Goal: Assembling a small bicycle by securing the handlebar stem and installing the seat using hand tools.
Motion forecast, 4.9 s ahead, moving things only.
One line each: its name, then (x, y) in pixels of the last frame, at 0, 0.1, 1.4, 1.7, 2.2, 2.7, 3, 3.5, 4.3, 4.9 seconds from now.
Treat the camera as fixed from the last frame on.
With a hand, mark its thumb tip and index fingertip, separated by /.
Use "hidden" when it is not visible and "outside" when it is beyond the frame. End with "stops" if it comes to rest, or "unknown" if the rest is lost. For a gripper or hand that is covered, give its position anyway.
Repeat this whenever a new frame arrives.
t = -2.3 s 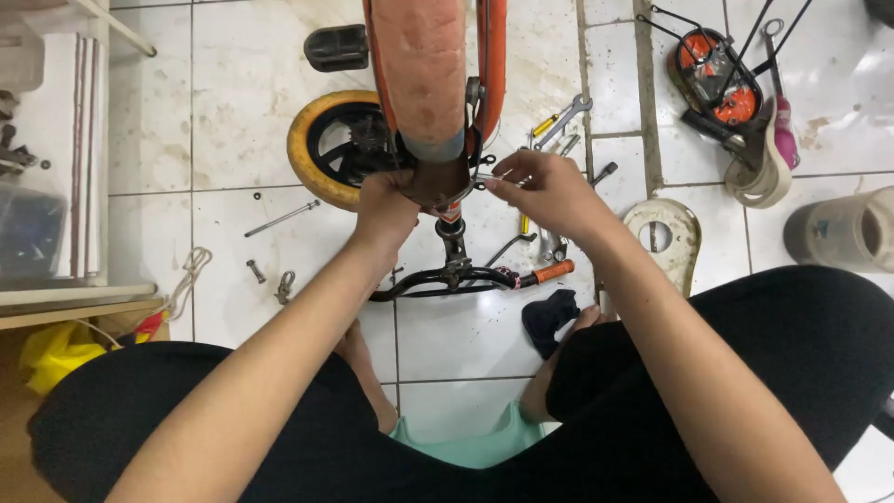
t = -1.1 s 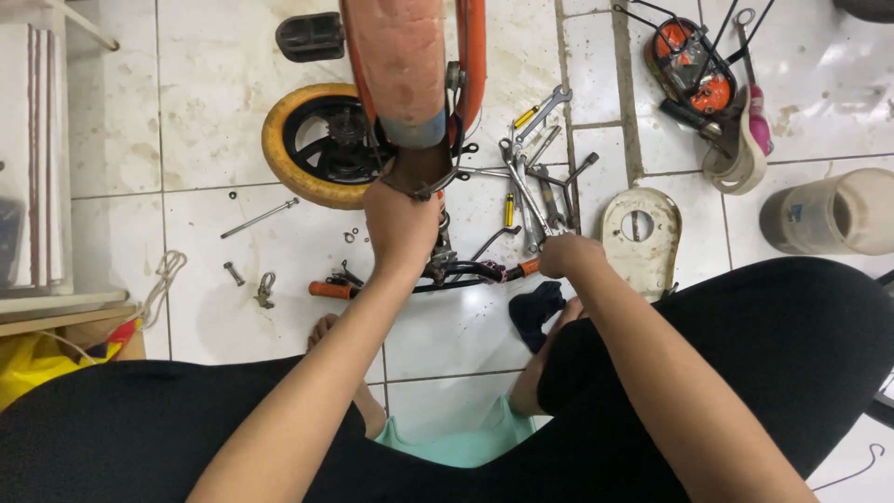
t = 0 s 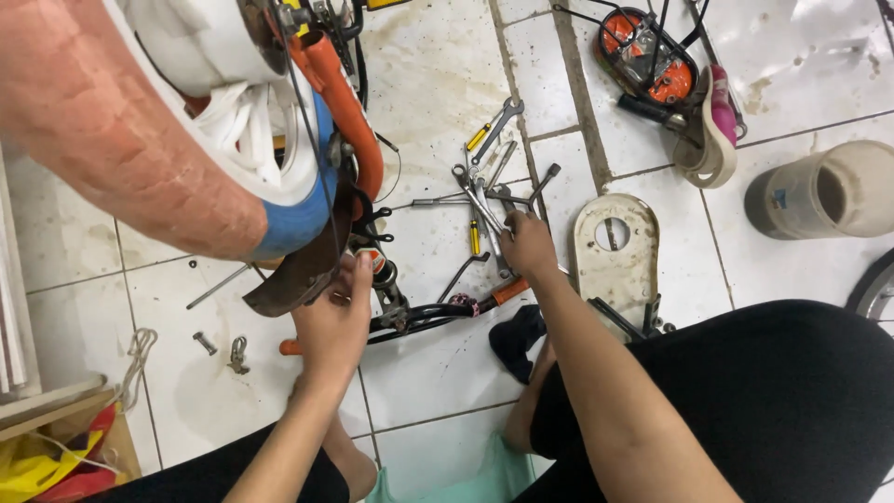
dark Y-shaped socket wrench: (531, 201) (531, 201) (529, 208) (487, 240) (402, 345) (356, 382) (352, 375) (346, 364) (340, 373) (329, 363)
left hand: (364, 256)/(366, 270) (390, 274)/(373, 274) (387, 344)/(368, 295) (317, 367)/(313, 331) (320, 384)/(316, 371) (332, 411)/(335, 412) (318, 403)/(327, 409) (304, 385)/(317, 405) (307, 392)/(331, 364) (306, 372)/(304, 351)
right hand: (506, 233)/(509, 226) (500, 227)/(506, 220) (525, 221)/(529, 208) (503, 254)/(504, 242) (408, 351)/(423, 354) (363, 358)/(376, 390) (359, 349)/(364, 372) (341, 373)/(348, 355) (348, 377)/(352, 360) (352, 355)/(344, 375)

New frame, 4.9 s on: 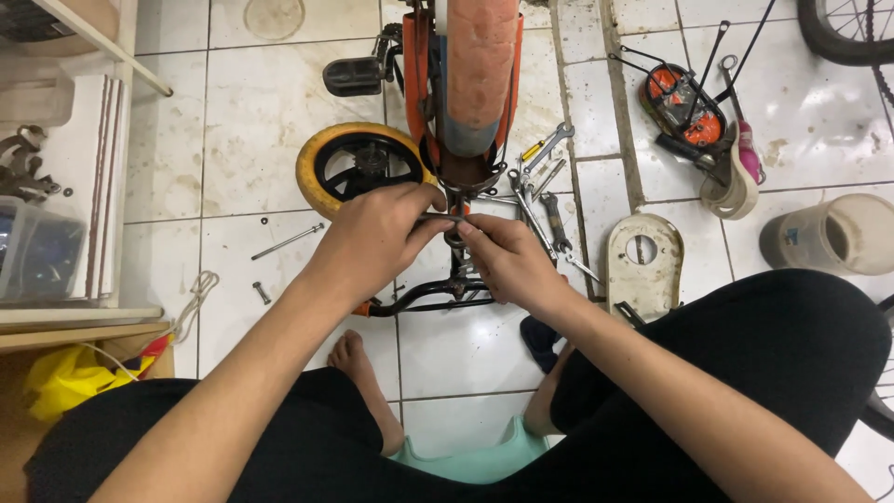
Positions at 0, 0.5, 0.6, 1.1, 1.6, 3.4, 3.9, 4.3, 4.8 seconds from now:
dark Y-shaped socket wrench: (458, 218) (463, 259) (468, 262) (467, 255) (488, 261) (574, 217) stops
long silver ring wrench: (532, 214) (532, 214) (532, 214) (532, 214) (532, 214) (532, 214) (532, 214) (532, 214) (504, 190)
left hand: (442, 221)/(440, 209) (420, 268)/(424, 245) (422, 262)/(428, 245) (392, 181)/(429, 222) (426, 229)/(414, 245) unknown
right hand: (467, 223)/(451, 246) (501, 304)/(482, 260) (506, 304)/(486, 264) (474, 259)/(454, 244) (485, 259)/(475, 255) (569, 221)/(578, 221) (546, 221)/(557, 208) (511, 209)/(510, 192) (500, 214)/(501, 200)

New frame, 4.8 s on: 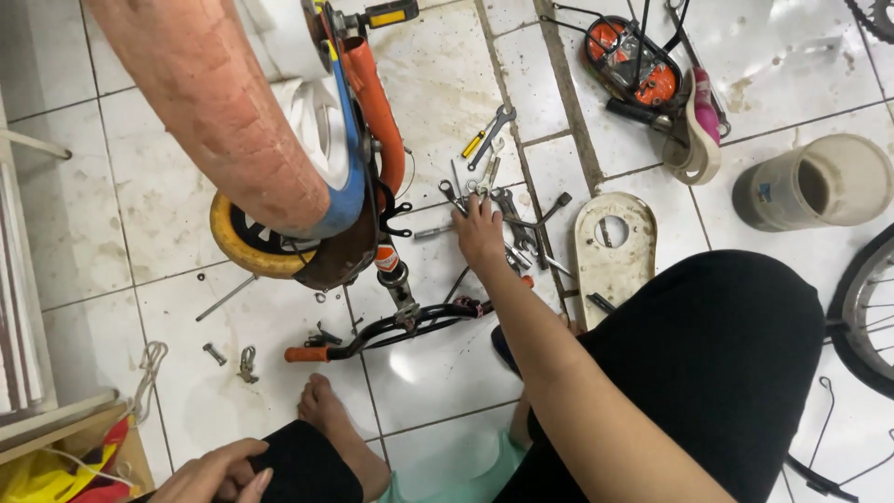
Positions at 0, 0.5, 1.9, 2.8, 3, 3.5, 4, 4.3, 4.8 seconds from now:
silver Y-shaped socket wrench: (474, 219) (482, 230) (495, 235) (502, 257) (472, 318) (437, 336) (428, 332) (419, 336) (410, 341)
long silver ring wrench: (458, 204) (462, 222) (445, 262) stops
left hand: (264, 480)/(258, 445) (265, 482)/(254, 443) (292, 477)/(288, 439) (322, 219)/(313, 196) (315, 209)/(313, 196) (303, 212)/(306, 202) (304, 212)/(304, 213) (312, 219)/(306, 211) (313, 227)/(307, 212)
right hand: (461, 227)/(460, 211) (487, 247)/(491, 230) (508, 243)/(509, 244) (515, 269)/(553, 269) (489, 337)/(524, 334) (452, 356)/(489, 354) (444, 351)/(477, 351) (433, 356)/(466, 355) (421, 362)/(458, 360)

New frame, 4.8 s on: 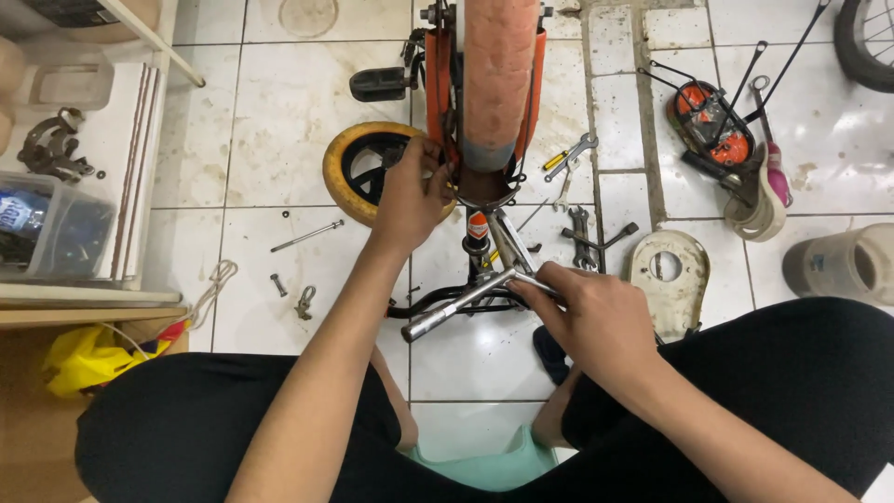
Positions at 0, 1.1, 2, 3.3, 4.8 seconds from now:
silver Y-shaped socket wrench: (513, 272) (496, 293) (496, 310) (492, 278) (494, 265)
left hand: (445, 167)/(441, 155) (442, 196)/(439, 166) (469, 334)/(464, 355) (463, 285)/(450, 314) (456, 282)/(430, 274)
right hand: (522, 289)/(548, 298) (504, 309)/(524, 326) (509, 308)/(545, 344) (529, 297)/(517, 316) (523, 290)/(524, 280)

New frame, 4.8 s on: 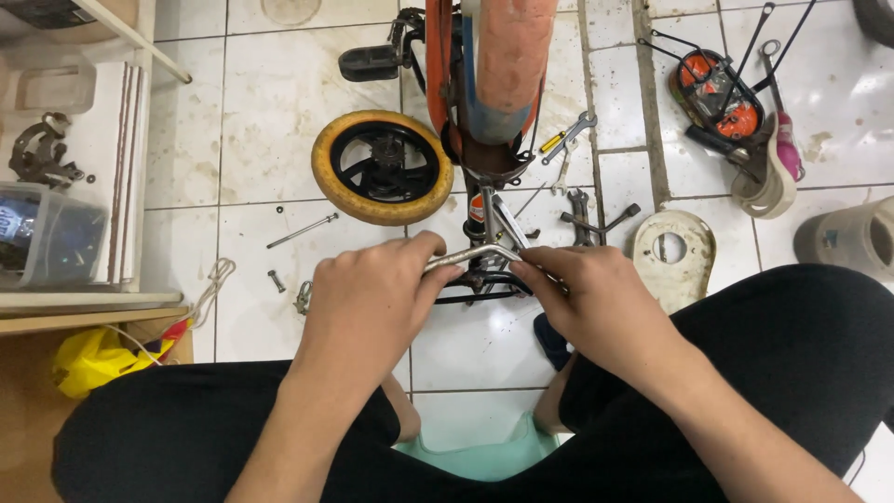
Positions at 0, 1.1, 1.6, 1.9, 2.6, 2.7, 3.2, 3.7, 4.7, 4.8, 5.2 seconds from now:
silver Y-shaped socket wrench: (490, 249) (499, 251) (496, 261) (486, 256) (489, 250) (486, 249) (487, 244) (476, 258) (478, 236) (485, 242) (476, 265)
left hand: (451, 268)/(423, 261) (523, 260)/(539, 238) (529, 273)/(538, 229) (462, 304)/(448, 261) (383, 222)/(393, 241) (357, 204)/(392, 226) (438, 258)/(485, 183) (485, 226)/(489, 211) (444, 126)/(440, 129) (443, 125)/(441, 130) (437, 137)/(437, 127)
right hand: (521, 274)/(522, 263) (492, 290)/(460, 292) (492, 273)/(488, 269) (489, 248)/(478, 248) (499, 245)/(471, 240) (498, 244)/(470, 236) (503, 244)/(470, 227) (490, 284)/(436, 312) (471, 232)/(475, 217) (477, 238)/(474, 222) (475, 246)/(479, 216)

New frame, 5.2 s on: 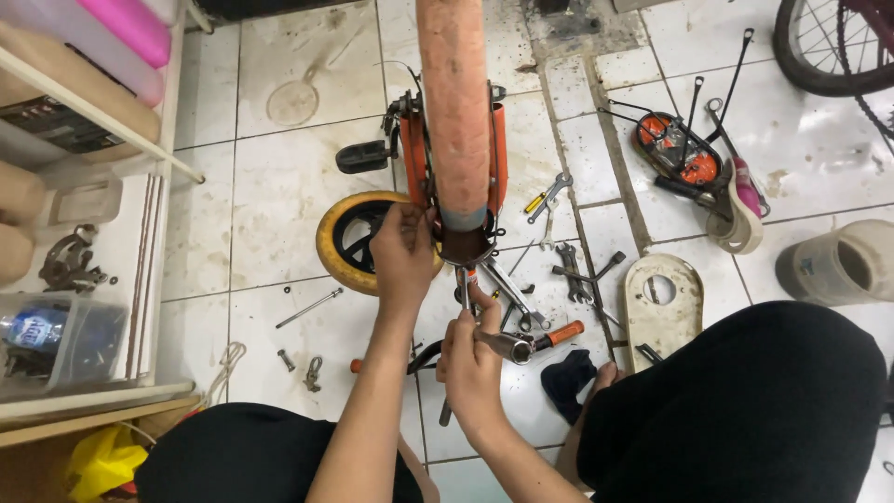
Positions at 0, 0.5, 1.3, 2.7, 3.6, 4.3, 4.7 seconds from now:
silver Y-shaped socket wrench: (469, 333) (475, 334) (474, 335) (527, 248) (530, 239) (522, 236) (524, 233)
left hand: (425, 225)/(424, 217) (423, 227)/(422, 218) (433, 236)/(424, 217) (432, 233)/(431, 233) (434, 222)/(401, 210) (429, 212)/(406, 184) (421, 216)/(403, 184)
right hand: (466, 316)/(467, 288) (479, 317)/(470, 285) (473, 318)/(453, 302) (481, 212)/(503, 219) (482, 223)/(516, 208) (485, 215)/(498, 212) (485, 219)/(513, 226)

